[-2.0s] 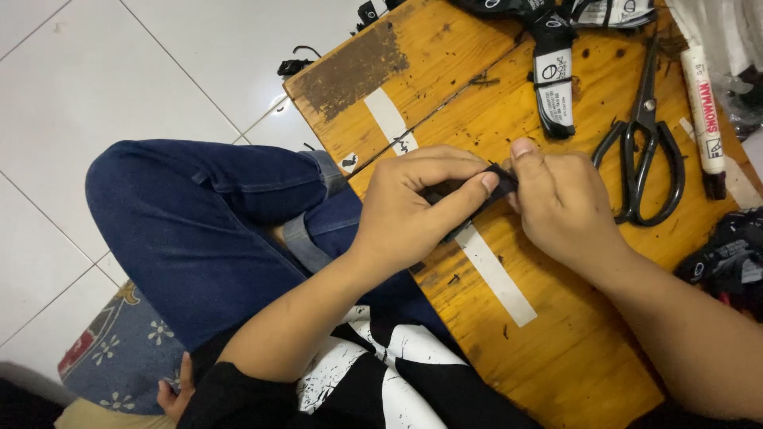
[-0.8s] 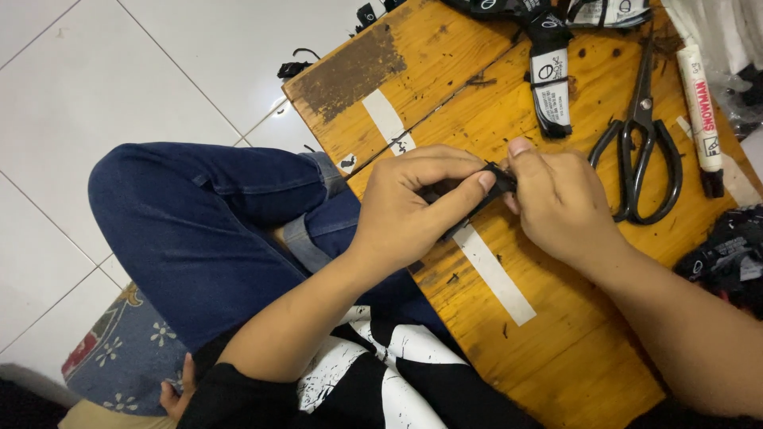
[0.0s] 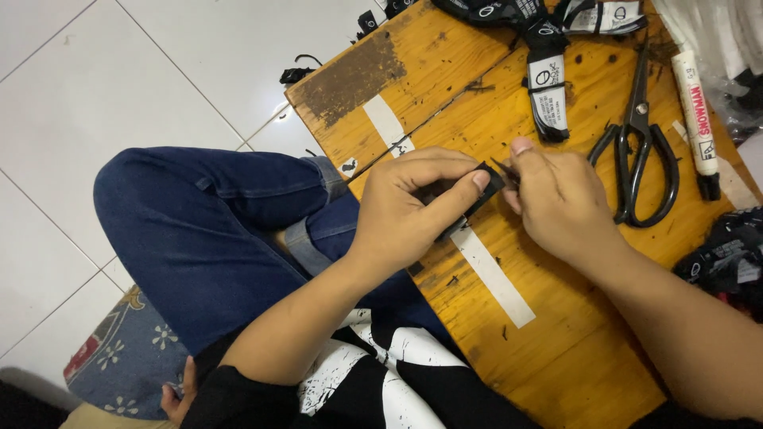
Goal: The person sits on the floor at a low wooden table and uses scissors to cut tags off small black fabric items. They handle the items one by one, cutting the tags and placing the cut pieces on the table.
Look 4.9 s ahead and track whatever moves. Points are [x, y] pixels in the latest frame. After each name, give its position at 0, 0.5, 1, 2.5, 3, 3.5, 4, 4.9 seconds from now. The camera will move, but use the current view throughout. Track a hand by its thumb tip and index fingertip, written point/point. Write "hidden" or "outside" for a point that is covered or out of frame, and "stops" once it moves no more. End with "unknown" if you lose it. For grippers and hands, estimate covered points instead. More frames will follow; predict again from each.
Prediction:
bundle of black fabric labels: [473, 200] [473, 202] [474, 202] [480, 206] [454, 210] [449, 217] [454, 220] [447, 212]
small black thread snips: [510, 178] [507, 182] [509, 181] [567, 162] [561, 160] [554, 158] [543, 168] [495, 176]
left hand: [481, 177]/[491, 172] [482, 178]/[490, 173] [484, 178]/[492, 173] [481, 175]/[485, 161] [457, 173]/[466, 166] [457, 183]/[467, 174] [464, 188]/[475, 180] [459, 175]/[466, 166]
right hand: [525, 137]/[522, 219] [517, 145]/[518, 224] [521, 140]/[519, 222] [499, 166]/[506, 156] [513, 158]/[504, 161] [491, 166]/[492, 161] [476, 173]/[481, 161] [511, 147]/[504, 205]

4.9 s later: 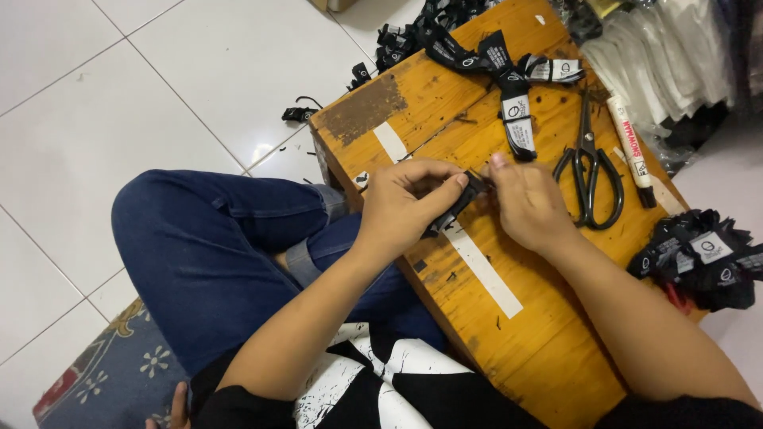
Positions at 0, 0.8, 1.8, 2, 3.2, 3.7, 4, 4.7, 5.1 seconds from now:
bundle of black fabric labels: [453, 206] [463, 213] [455, 215] [458, 215] [468, 210] stops
small black thread snips: [486, 184] [523, 168] [490, 191] [491, 191] [490, 191] [488, 189] [489, 188] stops
left hand: [463, 176]/[467, 170] [470, 191]/[473, 181] [464, 177]/[468, 174] [464, 179]/[470, 178] [470, 187]/[469, 158] [470, 186]/[472, 162] [470, 186]/[472, 162] [470, 184]/[470, 159] [468, 181]/[465, 154]
right hand: [499, 159]/[494, 208] [474, 174]/[474, 168] [487, 170]/[497, 213] [489, 165]/[495, 215] [498, 163]/[494, 217] [499, 159]/[498, 214] [499, 153]/[499, 214] [505, 151]/[499, 214] [502, 157]/[496, 215]

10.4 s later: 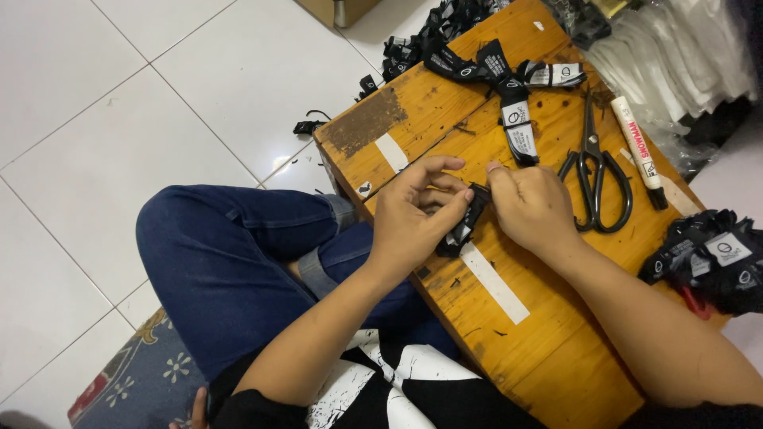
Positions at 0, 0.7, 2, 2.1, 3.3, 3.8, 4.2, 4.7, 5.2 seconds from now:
bundle of black fabric labels: [464, 220] [463, 222] [460, 190] [460, 198] [523, 202] [531, 173] [553, 132] [502, 178] [490, 170]
small black thread snips: [489, 193] [489, 196] [512, 184] [515, 183] [577, 180] [596, 171] [613, 148] [552, 186] [552, 181]
left hand: [466, 193]/[460, 163] [466, 194]/[462, 166] [435, 169]/[433, 153] [445, 174]/[438, 156] [426, 171]/[420, 132] [430, 175]/[439, 154] [446, 188]/[463, 185] [501, 177]/[496, 170] [492, 156]/[488, 162]
right hand: [498, 169]/[511, 222] [500, 173]/[509, 224] [465, 210]/[477, 175] [469, 196]/[478, 179] [501, 202]/[503, 190] [555, 182]/[552, 175] [570, 146]/[569, 146] [508, 191]/[517, 199] [502, 198]/[506, 196]

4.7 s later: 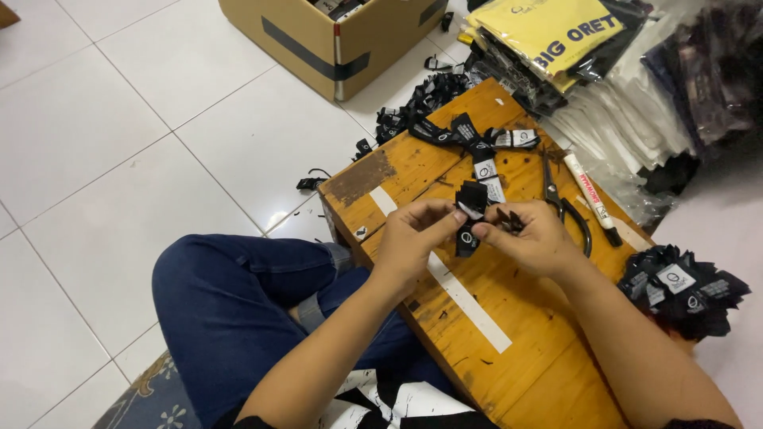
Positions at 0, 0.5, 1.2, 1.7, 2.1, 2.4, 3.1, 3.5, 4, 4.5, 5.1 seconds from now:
bundle of black fabric labels: [470, 217] [459, 210] [448, 200] [435, 197] [443, 197] [457, 212] [596, 206] [709, 283] hidden hidden hidden
small black thread snips: [511, 223] [510, 218] [506, 216] [523, 206] [517, 208] [514, 206] hidden hidden [495, 196] [505, 224] [489, 154]
tied bundle of black and white labels: [488, 178] [488, 178] [488, 178] [488, 178] [488, 178] [488, 178] [488, 178] [488, 178] [488, 178] [488, 178] [474, 166]
left hand: [466, 215]/[463, 210] [459, 198]/[457, 204] [437, 195]/[436, 195] [423, 191]/[424, 193] [431, 189]/[430, 190] [453, 202]/[451, 201] [594, 211]/[588, 193] [702, 274]/[696, 273] [585, 219]/[593, 204] [264, 232]/[240, 226] [309, 251]/[270, 226]
right hand: [476, 228]/[485, 235] [471, 234]/[474, 232] [467, 238]/[472, 230] [479, 226]/[478, 217] [475, 226]/[472, 210] [472, 219]/[471, 209] [489, 186]/[478, 192] [498, 181]/[480, 185] [476, 199]/[473, 203] [474, 220]/[503, 238] [456, 155]/[476, 158]

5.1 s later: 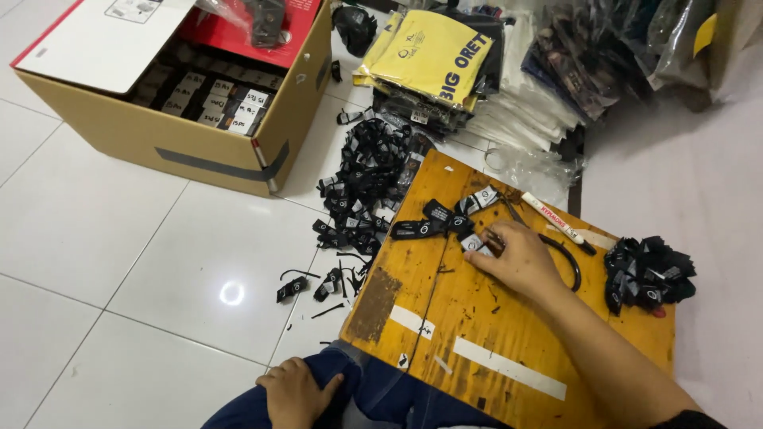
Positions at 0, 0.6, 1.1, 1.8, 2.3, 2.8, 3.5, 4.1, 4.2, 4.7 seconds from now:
small black thread snips: [494, 242] [640, 269] [676, 306] [669, 311] [609, 312] [572, 299] [558, 307] [570, 318] [573, 322] [565, 314]
tied bundle of black and white labels: [473, 244] [567, 266] [601, 302] [590, 307] [536, 320] [493, 321] [497, 337] [499, 341] [498, 340] [492, 335]
left hand: [344, 375]/[291, 368] [332, 359]/[310, 341] outside/[542, 385] [529, 327]/[499, 275] [544, 351]/[516, 287] [502, 325]/[505, 325] [503, 332]/[501, 342] [496, 333]/[492, 351] [493, 331]/[489, 351] [519, 345]/[511, 329]
right hand: [466, 254]/[481, 246] [568, 266]/[621, 285] [613, 289]/[659, 323] [606, 296]/[650, 331] [552, 317]/[603, 331] [528, 302]/[565, 317] [512, 319]/[558, 322] [515, 326]/[562, 335] [517, 327]/[566, 339] [516, 325]/[557, 332]

